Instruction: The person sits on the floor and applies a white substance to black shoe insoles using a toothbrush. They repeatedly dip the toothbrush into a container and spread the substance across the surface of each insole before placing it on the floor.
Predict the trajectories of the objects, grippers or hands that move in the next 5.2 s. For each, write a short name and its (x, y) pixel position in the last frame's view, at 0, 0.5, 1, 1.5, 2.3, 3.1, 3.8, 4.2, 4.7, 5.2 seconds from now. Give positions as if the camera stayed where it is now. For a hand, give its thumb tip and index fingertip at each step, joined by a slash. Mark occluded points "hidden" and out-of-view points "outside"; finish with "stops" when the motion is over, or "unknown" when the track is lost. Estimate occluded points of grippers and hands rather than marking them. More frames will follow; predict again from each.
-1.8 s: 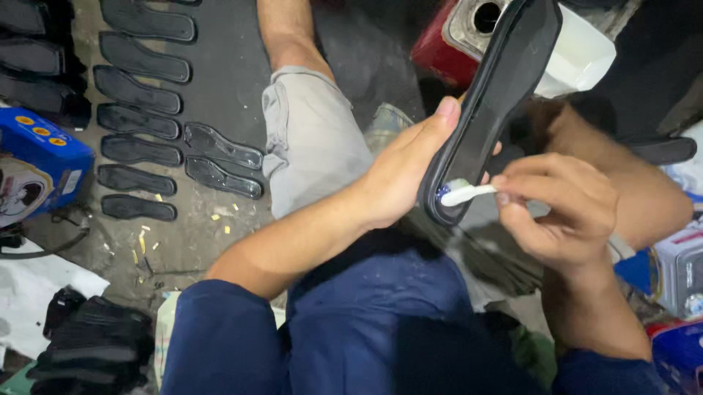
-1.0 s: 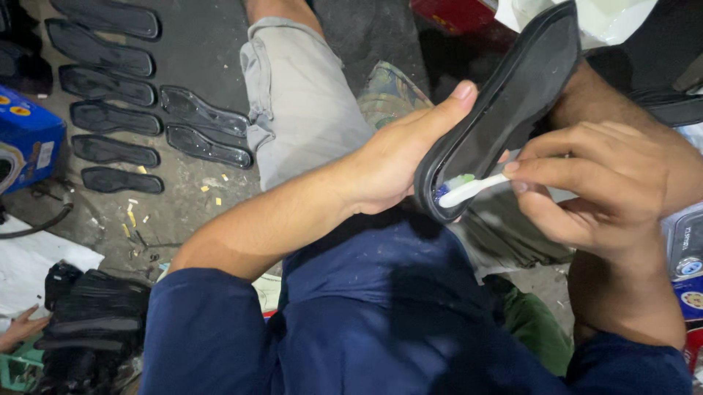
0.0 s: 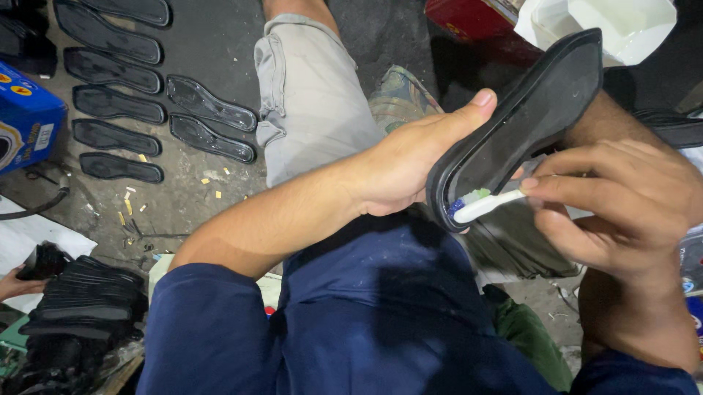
white toothbrush: (505, 197) outside (631, 140) (574, 136) (572, 121) (602, 99) (571, 126) (545, 146) (512, 168) (501, 182)
black shoe insole: (518, 127) (500, 153) (476, 59) (454, 151) (482, 186) (480, 197) (475, 202) (474, 192) (477, 165) (477, 136)
left hand: (482, 95)/(521, 163) (433, 108)/(467, 176) (416, 116)/outside (404, 107)/outside (458, 158)/(499, 48) (472, 143)/(536, 31) (477, 125)/(536, 35) (467, 112)/(525, 27) (441, 86)/outside (419, 62)/outside
right hand: (535, 196)/(537, 181) (640, 161)/(650, 129) (567, 141)/(565, 106) (584, 156)/(617, 130) (572, 136)/(594, 119) (609, 115)/(629, 101) (589, 130)/(606, 114) (560, 153)/(575, 136) (536, 169)/(542, 154) (521, 183)/(527, 165)

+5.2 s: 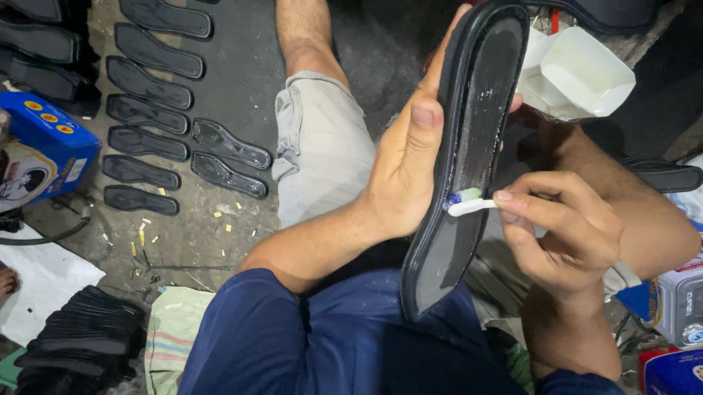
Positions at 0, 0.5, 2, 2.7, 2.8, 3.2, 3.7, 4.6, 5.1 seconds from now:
white toothbrush: (489, 204) (638, 109) (487, 173) (471, 209) (475, 202) (476, 202) (604, 238) (676, 135) (631, 88)
black shoe insole: (467, 162) (425, 194) (475, 127) (466, 127) (470, 130) (470, 133) (472, 145) (487, 152) (434, 112)
left hand: (424, 107)/(453, 34) (413, 129)/(458, 129) (431, 155)/(470, 133) (427, 147)/(461, 122) (430, 150)/(465, 124) (432, 150)/(466, 127) (430, 120)/(489, 142) (418, 213)/(405, 100) (409, 190)/(371, 99)
right hand: (505, 205)/(509, 190) (627, 143)/(641, 124) (497, 179)/(502, 169) (485, 207)/(488, 200) (490, 203)/(492, 194) (487, 202)/(494, 194) (546, 236)/(568, 192) (613, 157)/(604, 84) (620, 90)/(622, 75)

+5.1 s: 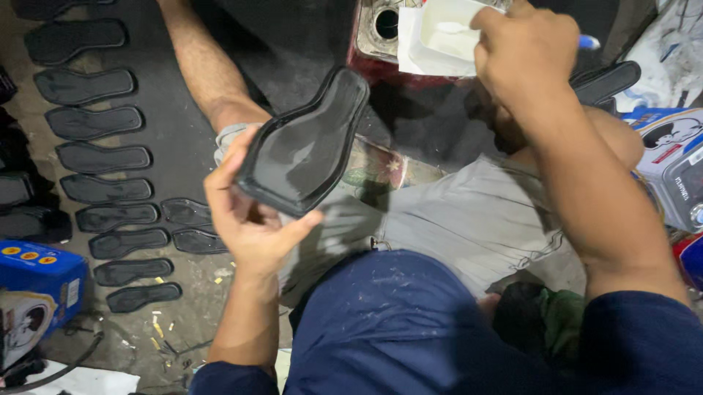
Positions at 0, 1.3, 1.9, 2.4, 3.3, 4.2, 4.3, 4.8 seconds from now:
white toothbrush: (489, 31) (395, 172) (401, 168) (395, 192) (396, 189) (400, 203) (402, 207) (404, 215)
black shoe insole: (308, 143) (362, 126) (363, 127) (354, 130) (367, 179) (368, 201) (369, 202) (371, 209)
left hand: (323, 217)/(243, 160) (384, 238)/(331, 195) (385, 237)/(332, 194) (378, 231)/(330, 175) (376, 255)/(337, 179) (360, 266)/(336, 173) stops
right hand: (481, 37)/(475, 23) (409, 174)/(405, 165) (416, 169)/(412, 159) (406, 191)/(402, 181) (411, 187)/(406, 177) (416, 199)/(409, 188) (418, 198)/(410, 189) (422, 210)/(406, 198)

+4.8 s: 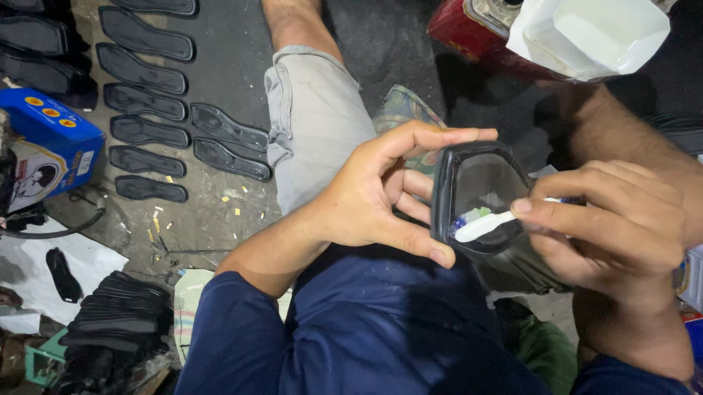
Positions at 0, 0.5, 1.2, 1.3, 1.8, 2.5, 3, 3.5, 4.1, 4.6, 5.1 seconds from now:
white toothbrush: (505, 217) (509, 219) (537, 232) (548, 177) (476, 169) (512, 46) (537, 64) (528, 62) (476, 91) (498, 70) (509, 56)
black shoe insole: (485, 200) (490, 211) (479, 200) (448, 164) (401, 144) (233, 155) (263, 168) (242, 180) (228, 173) stops
left hand: (441, 254)/(463, 147) (437, 252)/(471, 149) (408, 222)/(453, 122) (367, 115)/(448, 69) (343, 40)/(434, 56) (183, 182)/(201, 160) (211, 170)/(233, 178) (209, 184)/(215, 195) (252, 71)/(220, 52) (171, 38)/outside (212, 110)/outside
right hand: (524, 219)/(524, 202) (524, 215)/(526, 200) (561, 225)/(550, 204) (563, 178)/(558, 157) (507, 165)/(501, 155) (523, 45)/(520, 36) (537, 61)/(531, 52) (532, 72)/(535, 60) (458, 108)/(461, 82) (487, 75)/(495, 57) (495, 70)/(502, 53)

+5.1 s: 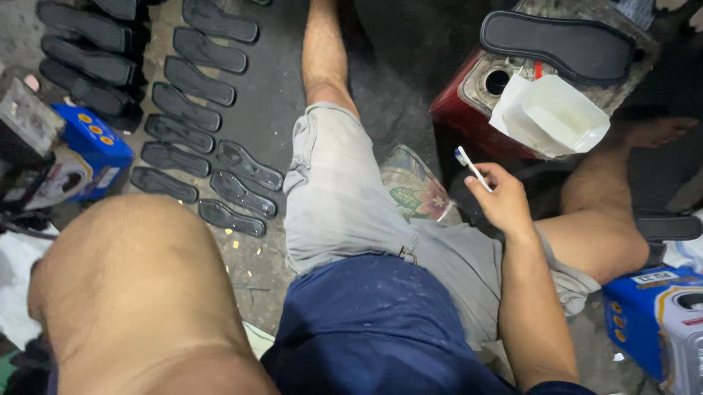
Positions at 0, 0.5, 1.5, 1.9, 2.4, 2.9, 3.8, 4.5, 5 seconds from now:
white toothbrush: (475, 170) (474, 185) (464, 188) (583, 187) (624, 172) (543, 213) (539, 221) (515, 237) (500, 253)
black shoe insole: (558, 46) (558, 46) (570, 40) (368, 134) (424, 211) (471, 237) (489, 244) (491, 231) (497, 207)
left hand: (293, 185)/(249, 129) (410, 148)/(404, 65) (533, 90)/(545, 54) (356, 166)/(406, 142) (410, 185)/(453, 204) (464, 219)/(492, 207) (480, 229)/(507, 202) (476, 215)/(501, 191) (476, 200)/(499, 169)
right hand: (464, 178)/(469, 167) (466, 193)/(473, 180) (469, 204)/(471, 194) (584, 203)/(587, 191) (618, 178)/(623, 169) (551, 230)/(555, 218) (547, 227)/(551, 222) (524, 239)/(528, 232) (507, 251)/(513, 247)

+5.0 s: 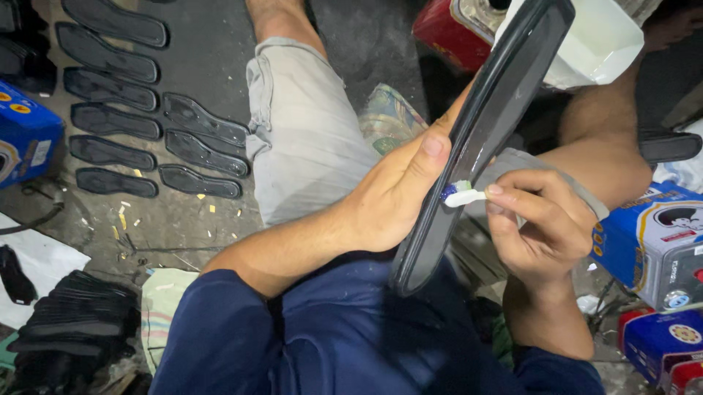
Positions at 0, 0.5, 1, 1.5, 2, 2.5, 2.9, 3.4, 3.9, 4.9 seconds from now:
white toothbrush: (481, 195) (474, 215) (576, 147) (619, 51) (478, 161) (480, 176) (478, 195) (474, 206) (673, 198) (596, 167)
black shoe insole: (479, 137) (474, 135) (421, 112) (415, 102) (480, 91) (480, 97) (479, 101) (481, 112) (475, 139) (448, 97)
left hand: (440, 141)/(478, 88) (436, 121)/(482, 73) (382, 73)/(450, 81) (371, 100)/(426, 112) (422, 124)/(457, 88) (427, 126)/(463, 86) (430, 116)/(467, 77) (433, 111)/(479, 91) (411, 109)/(470, 141) (385, 112)/outside
right hand: (490, 191)/(497, 187) (484, 211)/(490, 204) (569, 157)/(575, 147) (632, 90)/(630, 65) (491, 173)/(490, 160) (495, 179)/(500, 172) (490, 192)/(494, 186) (486, 213)/(489, 194) (624, 193)/(660, 148) (557, 169)/(581, 137)

